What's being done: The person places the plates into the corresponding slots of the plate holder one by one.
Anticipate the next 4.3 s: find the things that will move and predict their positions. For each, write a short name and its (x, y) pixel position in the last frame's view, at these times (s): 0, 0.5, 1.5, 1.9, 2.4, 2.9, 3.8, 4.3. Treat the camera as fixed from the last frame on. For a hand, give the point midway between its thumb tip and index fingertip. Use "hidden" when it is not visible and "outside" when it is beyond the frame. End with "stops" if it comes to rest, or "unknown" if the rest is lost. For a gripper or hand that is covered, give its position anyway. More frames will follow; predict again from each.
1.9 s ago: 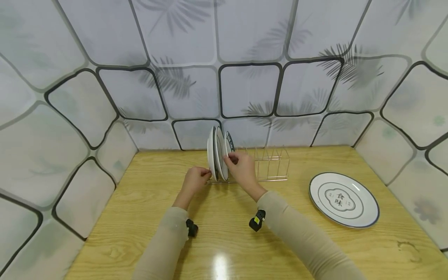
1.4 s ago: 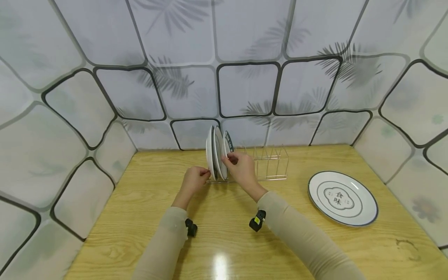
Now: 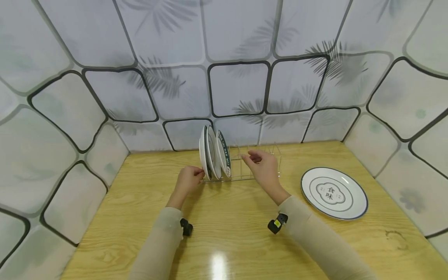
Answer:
right hand: (244, 155) (270, 156) (297, 162) (299, 169) (300, 183) (302, 191) (305, 192) (307, 185)

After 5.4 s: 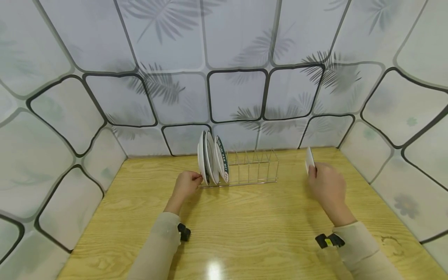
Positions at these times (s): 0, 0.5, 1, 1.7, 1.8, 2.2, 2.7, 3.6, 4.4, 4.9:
white plate with blue rim and Chinese characters: (310, 163) (307, 162) (293, 152) (273, 151) (272, 149) (264, 148) (250, 150) (235, 153) (233, 155) (232, 157)
right hand: (312, 173) (312, 164) (300, 151) (280, 148) (278, 148) (272, 146) (256, 147) (239, 151) (235, 154) (232, 155)

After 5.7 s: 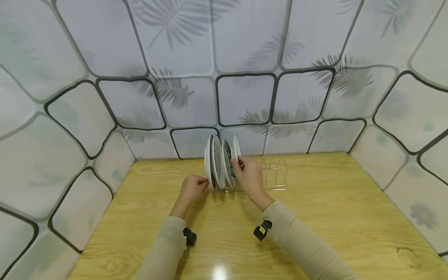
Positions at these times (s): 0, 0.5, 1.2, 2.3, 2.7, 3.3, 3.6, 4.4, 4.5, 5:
white plate with blue rim and Chinese characters: (237, 156) (238, 161) (239, 161) (239, 161) (239, 161) (239, 161) (238, 162) (235, 165) (236, 166) (236, 170)
metal wire plate rack: (267, 175) (267, 175) (267, 175) (267, 175) (267, 175) (251, 175) (250, 175) (246, 181) (247, 182) (247, 188)
left hand: (209, 183) (209, 183) (208, 184) (209, 184) (209, 183) (209, 182) (208, 181) (203, 177) stops
right hand: (233, 162) (240, 157) (261, 158) (287, 166) (285, 167) (286, 168) (285, 170) (283, 183) (283, 185) (283, 196)

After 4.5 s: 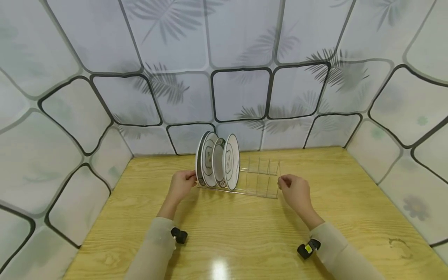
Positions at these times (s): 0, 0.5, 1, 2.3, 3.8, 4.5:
metal wire plate rack: (242, 177) (242, 183) (244, 190) stops
left hand: (198, 173) (199, 173) (199, 173) (198, 190) (274, 198) (271, 199)
right hand: (278, 180) (278, 191) (274, 205) (290, 186) (280, 182) (278, 184)

